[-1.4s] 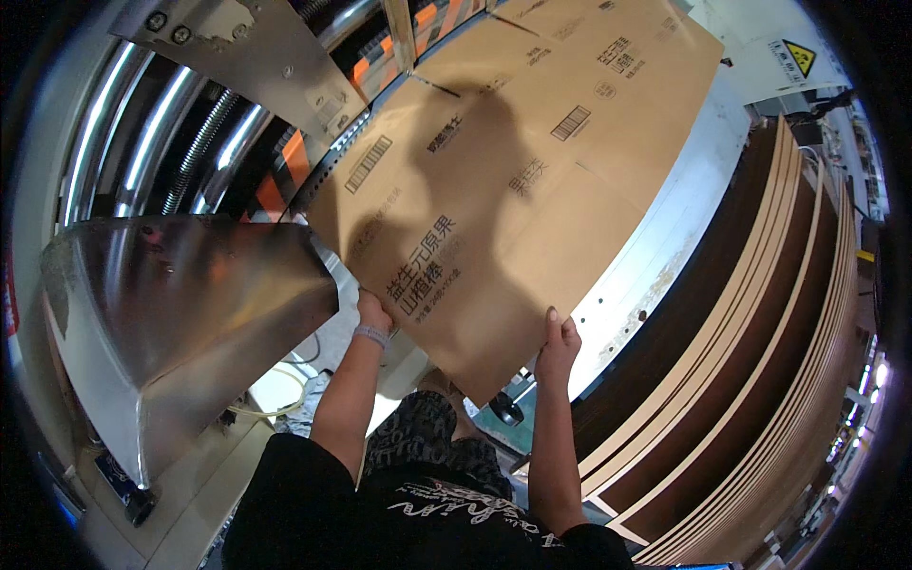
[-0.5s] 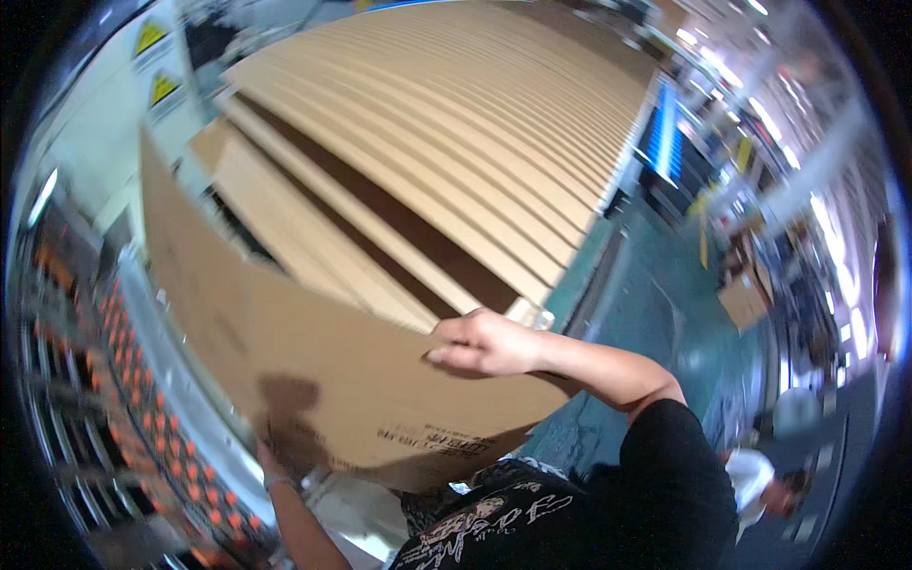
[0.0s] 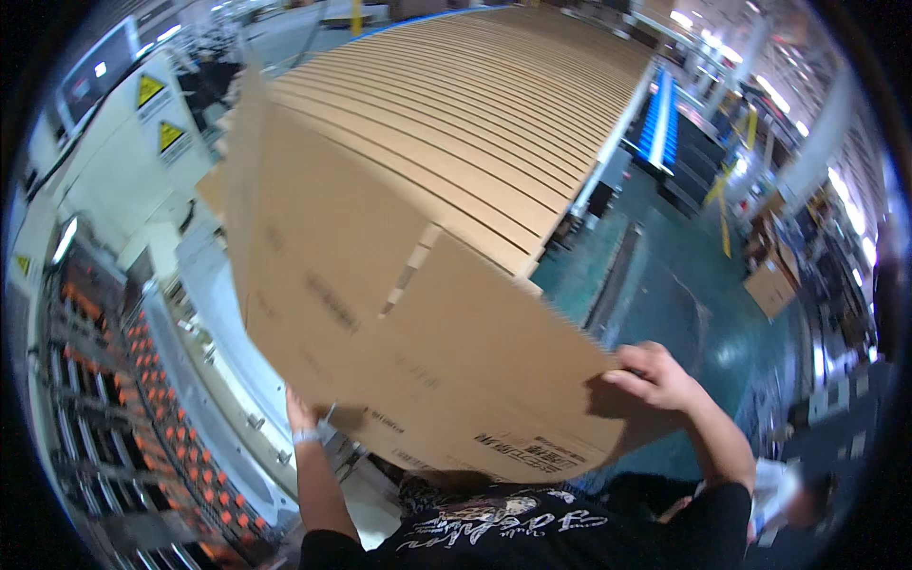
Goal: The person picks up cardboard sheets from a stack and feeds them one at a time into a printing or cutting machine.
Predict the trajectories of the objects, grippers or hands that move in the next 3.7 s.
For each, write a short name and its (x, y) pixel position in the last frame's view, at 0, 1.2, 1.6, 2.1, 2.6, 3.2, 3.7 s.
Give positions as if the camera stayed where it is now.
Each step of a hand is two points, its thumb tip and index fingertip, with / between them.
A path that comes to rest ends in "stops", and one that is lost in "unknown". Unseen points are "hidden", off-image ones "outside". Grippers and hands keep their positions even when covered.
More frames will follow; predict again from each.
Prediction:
printed cardboard box blank: (373, 331) (486, 250) (483, 252) (473, 243) (483, 242) (499, 234) (554, 292)
left hand: (286, 383)/(299, 373) (348, 295)/(352, 298) (341, 347)/(346, 350) (381, 448)/(381, 450) (363, 429)/(372, 438) (334, 207)/(342, 219) (385, 258)/(389, 259)
right hand: (609, 380)/(617, 375) (597, 404)/(591, 407) (595, 407)/(589, 415) (595, 411)/(588, 419) (612, 398)/(604, 404) (623, 314)/(623, 323) (646, 405)/(643, 405)

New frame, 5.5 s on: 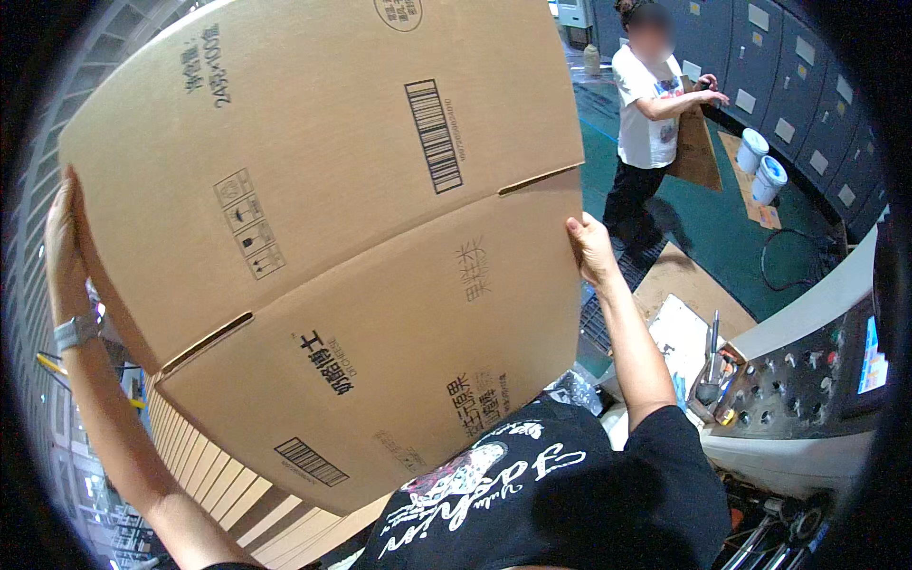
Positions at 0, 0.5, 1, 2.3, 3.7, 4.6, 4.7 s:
printed cardboard box blank: (335, 214) (337, 246) (352, 243) (348, 349) (346, 347) (225, 294) (225, 294)
left hand: (64, 182)/(76, 167) (100, 156)/(114, 153) (158, 315)/(194, 310) (356, 452)/(352, 447) (387, 456)/(377, 462) (393, 495)/(395, 488) (410, 498)/(412, 492)
right hand: (568, 220)/(558, 215) (563, 245)/(553, 238) (562, 250)/(551, 246) (445, 320)/(439, 318) (447, 327)/(438, 323) (370, 392)/(371, 392) (380, 392)/(383, 393)

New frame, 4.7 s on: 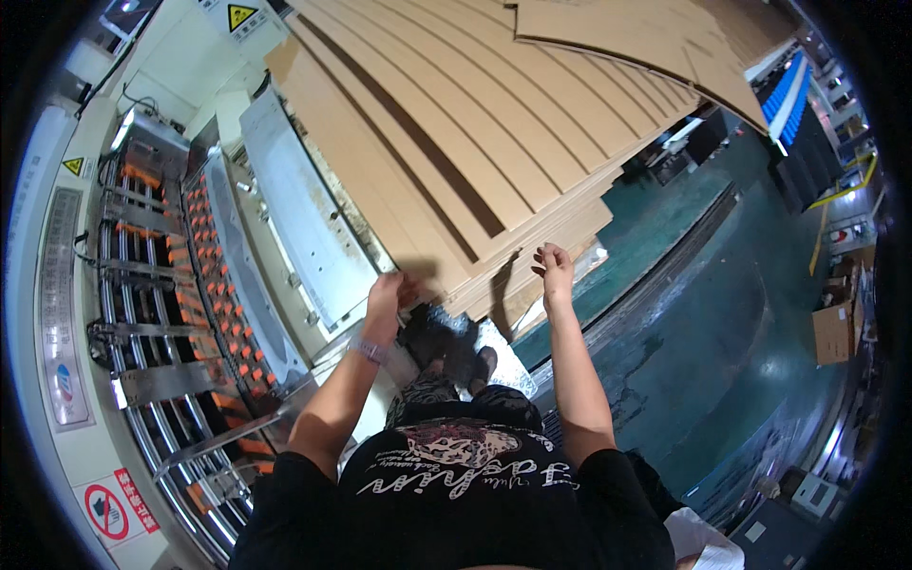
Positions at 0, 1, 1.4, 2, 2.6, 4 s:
plain cardboard sheets: (406, 150) (368, 126) (364, 131) (303, 147) (305, 232) (215, 307)
left hand: (400, 273)/(408, 275) (476, 210)/(483, 220) (441, 202)/(453, 212) (295, 220)/(312, 218) (301, 385)/(311, 381) (253, 409)/(255, 399)
right hand: (544, 242)/(541, 240) (536, 220)/(540, 212) (560, 182)/(613, 161) (567, 142)/(619, 105) (541, 259)/(559, 264) (331, 267)/(340, 272)

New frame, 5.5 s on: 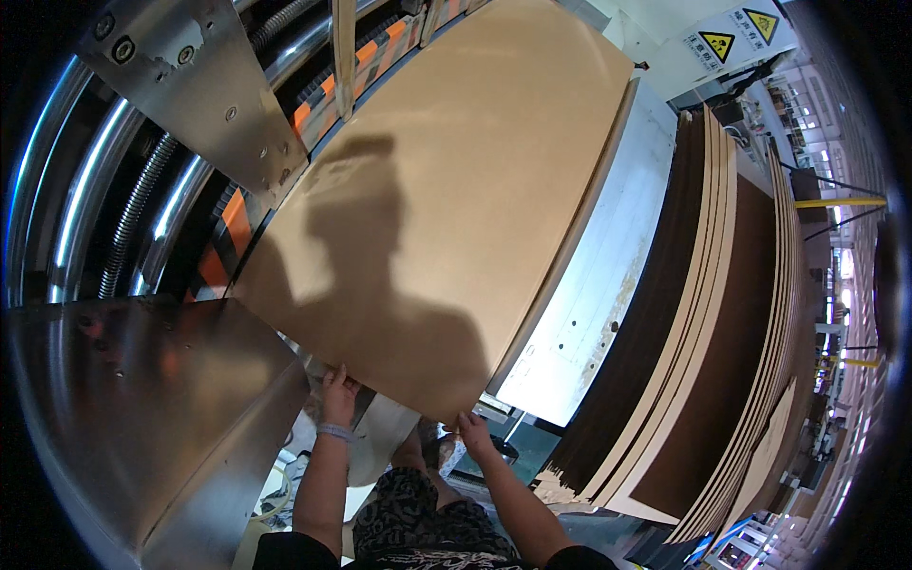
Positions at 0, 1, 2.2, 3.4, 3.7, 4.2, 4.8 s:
right hand: (459, 413)/(453, 413) (457, 405)/(455, 400) (459, 405)/(457, 401) (468, 391)/(463, 386) (465, 397)/(459, 393) (466, 390)/(460, 385) (468, 391)/(462, 392)

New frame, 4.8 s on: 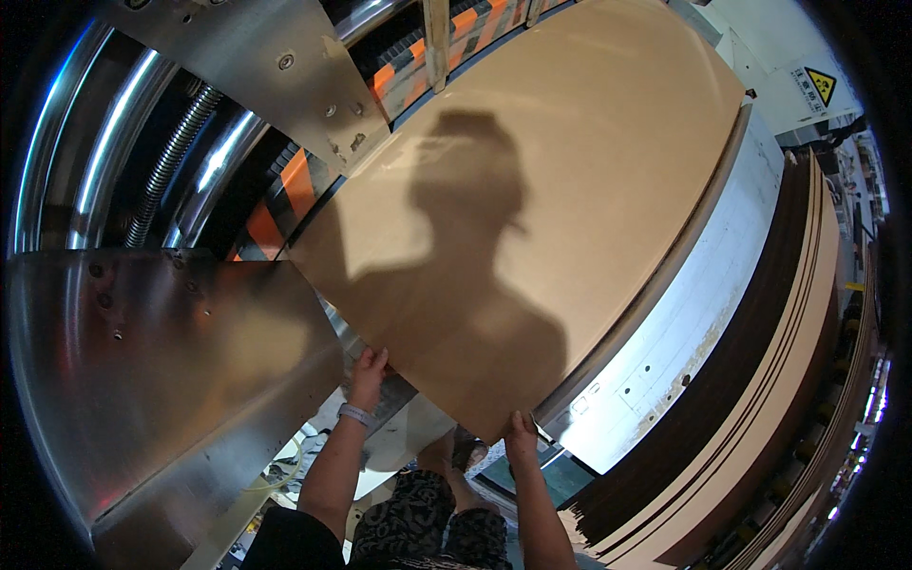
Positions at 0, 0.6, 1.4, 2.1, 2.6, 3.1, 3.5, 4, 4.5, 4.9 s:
plain cardboard sheets: (520, 214) (520, 210) (559, 201) (531, 212) (520, 212) (517, 215) (517, 207) (515, 209) (522, 212) (583, 180)
left hand: (384, 349)/(387, 345) (388, 350)/(388, 360) (394, 355)/(396, 364) (373, 346)/(355, 323) (380, 352)/(358, 326) unknown
right hand: (516, 411)/(509, 410) (517, 412)/(511, 406) (515, 443)/(508, 442) (513, 405)/(513, 400) (526, 406)/(518, 400) (527, 408)/(519, 403) (527, 405)/(519, 400) (528, 404)/(519, 400) (522, 418)/(513, 414) (539, 488)/(533, 491)

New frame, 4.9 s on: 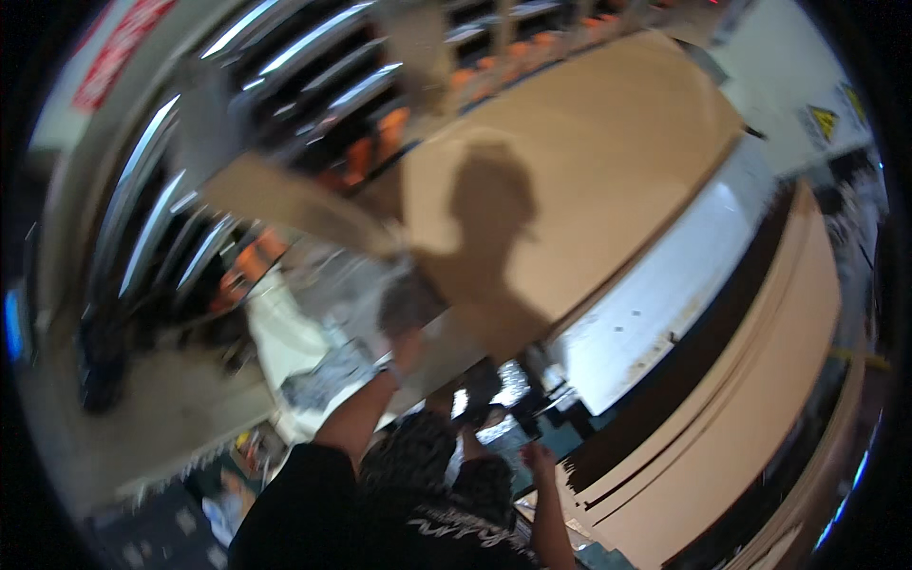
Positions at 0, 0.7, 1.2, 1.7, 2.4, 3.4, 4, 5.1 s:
plain cardboard sheets: (741, 406) (741, 406) (741, 406) (741, 406) (729, 481) (712, 465) (718, 437) (646, 296)
left hand: (445, 341)/(436, 327) (232, 426)/(233, 428) (278, 363)/(283, 364) (298, 370)/(303, 376) (434, 382)/(428, 375) (614, 444)/(609, 434) (593, 400)/(591, 387) outside
right hand: (543, 444)/(536, 448) (561, 408)/(555, 412) (585, 478)/(578, 480) (562, 507)/(556, 509) (602, 522)/(591, 523) (653, 548)/(646, 557) (612, 536)/(598, 527) (521, 398)/(494, 387)

